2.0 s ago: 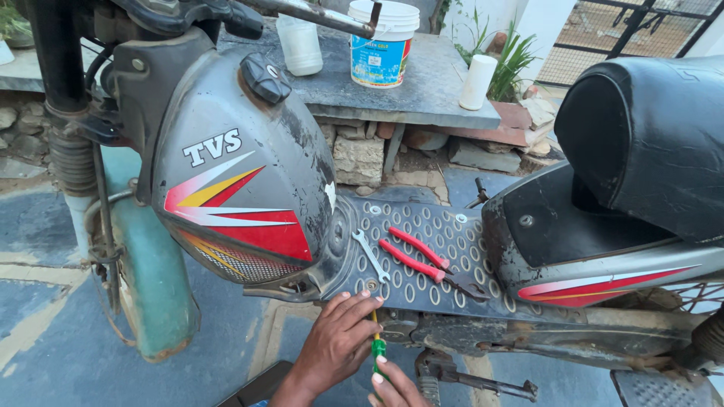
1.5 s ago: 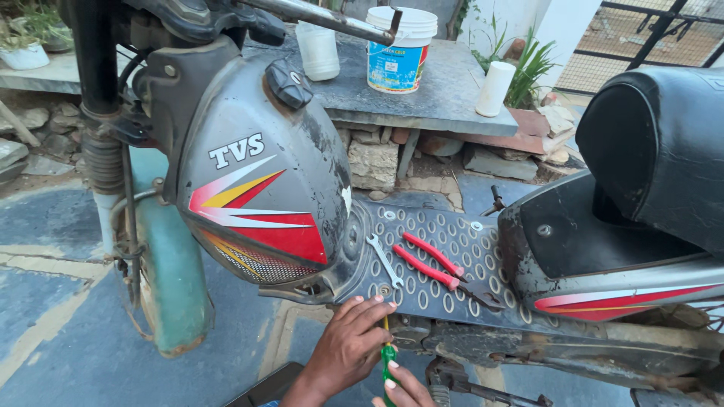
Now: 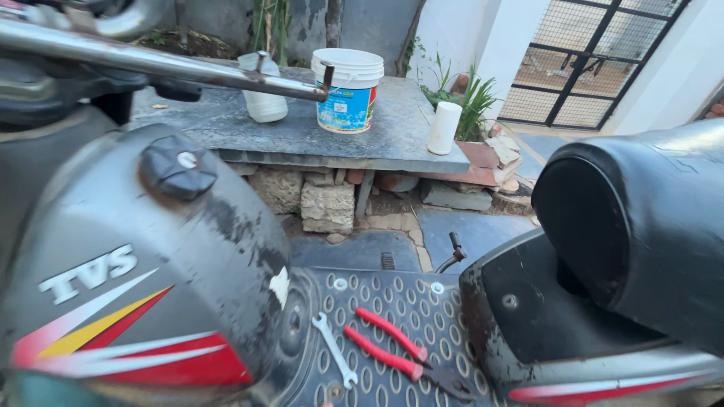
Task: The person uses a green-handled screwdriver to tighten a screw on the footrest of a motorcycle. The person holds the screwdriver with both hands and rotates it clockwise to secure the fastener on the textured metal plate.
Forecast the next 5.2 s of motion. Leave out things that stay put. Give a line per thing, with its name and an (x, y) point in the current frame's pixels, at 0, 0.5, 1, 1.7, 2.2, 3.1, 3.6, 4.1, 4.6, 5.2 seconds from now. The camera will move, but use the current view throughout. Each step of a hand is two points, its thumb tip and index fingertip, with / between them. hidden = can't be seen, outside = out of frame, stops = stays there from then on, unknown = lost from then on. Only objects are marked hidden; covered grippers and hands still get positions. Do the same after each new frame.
green-handled screwdriver: hidden hidden (357, 390) (360, 341) (361, 357) (364, 372) (369, 377) (369, 378) (370, 379) (386, 395)

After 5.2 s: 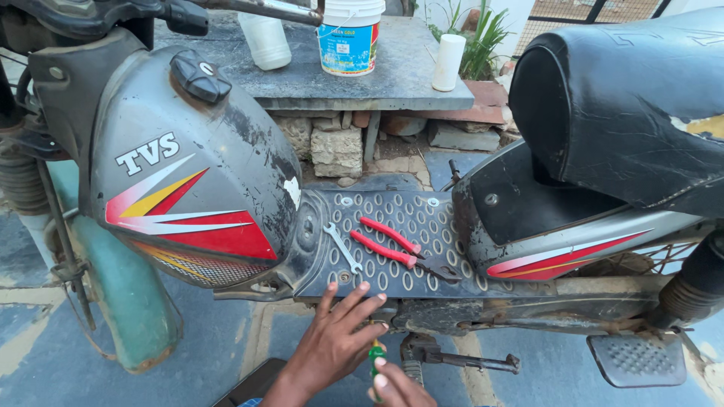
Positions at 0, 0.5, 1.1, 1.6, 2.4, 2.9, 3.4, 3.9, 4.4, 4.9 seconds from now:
green-handled screwdriver: (377, 354) (400, 341) (399, 334) (397, 333) (394, 336) (393, 339) (392, 342) (399, 336) stops
left hand: (374, 347)/(380, 329) (393, 337)/(393, 307) (391, 328)/(390, 313) (391, 324)/(392, 314) (388, 328)/(389, 319) (387, 332)/(386, 319) (387, 336)/(388, 324) (393, 329)/(395, 320) stops
right hand: (376, 388)/(380, 373) (402, 375)/(412, 361) (395, 360)/(416, 351) (400, 367)/(412, 352) (386, 369)/(414, 356) (376, 377)/(412, 360) (371, 376)/(393, 367) (372, 361)/(406, 354) (377, 366)/(409, 358) (382, 373)/(407, 362)

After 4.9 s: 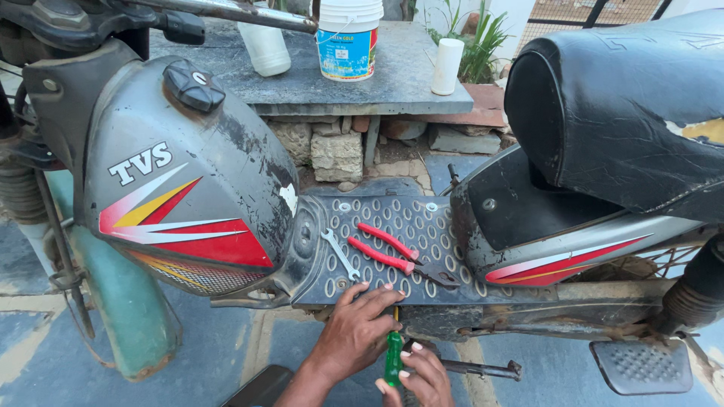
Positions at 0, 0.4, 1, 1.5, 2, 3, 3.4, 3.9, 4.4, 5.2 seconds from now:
right hand: (380, 382)/(406, 372) (383, 379)/(408, 372) (383, 385)/(402, 369) (393, 383)/(401, 367) (388, 379)/(394, 368) (395, 382)/(406, 373) (391, 385)/(404, 373) (388, 384)/(399, 372) (380, 383)/(403, 375) (384, 386)/(390, 372)

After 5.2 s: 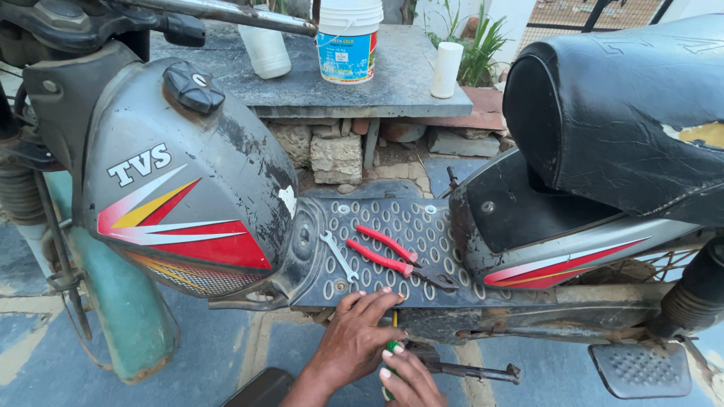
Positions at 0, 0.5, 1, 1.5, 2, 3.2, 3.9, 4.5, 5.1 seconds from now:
green-handled screwdriver: (394, 347) (397, 346) (402, 353) (402, 343) (398, 347) (402, 339) stops
left hand: (392, 345)/(399, 338) (393, 345)/(397, 338) (396, 348)/(398, 339) (396, 345)/(398, 325) (394, 345)/(400, 333) (394, 333)/(399, 321) stops
right hand: (382, 387)/(389, 373) (392, 390)/(395, 369) (390, 394)/(411, 370) (394, 370)/(407, 360) (376, 372)/(406, 363) (405, 360)/(411, 346) (402, 368)/(413, 356) (405, 366)/(415, 350) (398, 363)/(415, 339)

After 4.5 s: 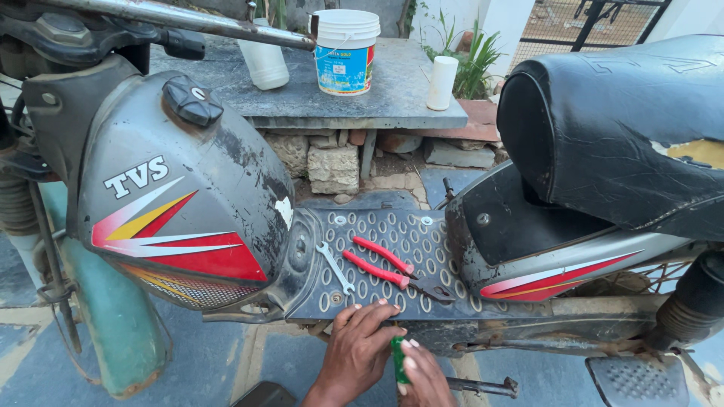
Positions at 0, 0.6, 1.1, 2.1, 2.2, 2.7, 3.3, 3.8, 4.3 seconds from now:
right hand: (403, 378)/(412, 362) (395, 375)/(412, 351) (381, 378)/(399, 363) (371, 395)/(402, 375) (376, 391)/(395, 369) (383, 391)/(410, 378) (398, 385)/(410, 376) (394, 390)/(414, 372) (399, 386)/(420, 375)

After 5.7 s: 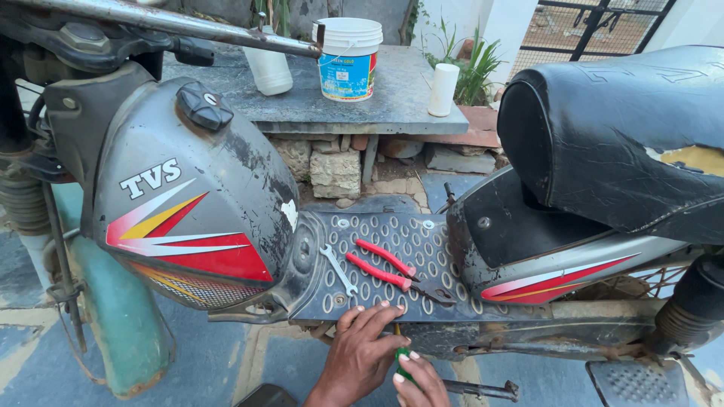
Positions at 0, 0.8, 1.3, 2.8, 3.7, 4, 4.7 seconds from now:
right hand: (396, 390)/(401, 377) (397, 390)/(411, 377) (389, 398)/(404, 382) (385, 379)/(403, 321) (409, 361)/(395, 343) (411, 365)/(399, 343) (405, 357)/(393, 337)

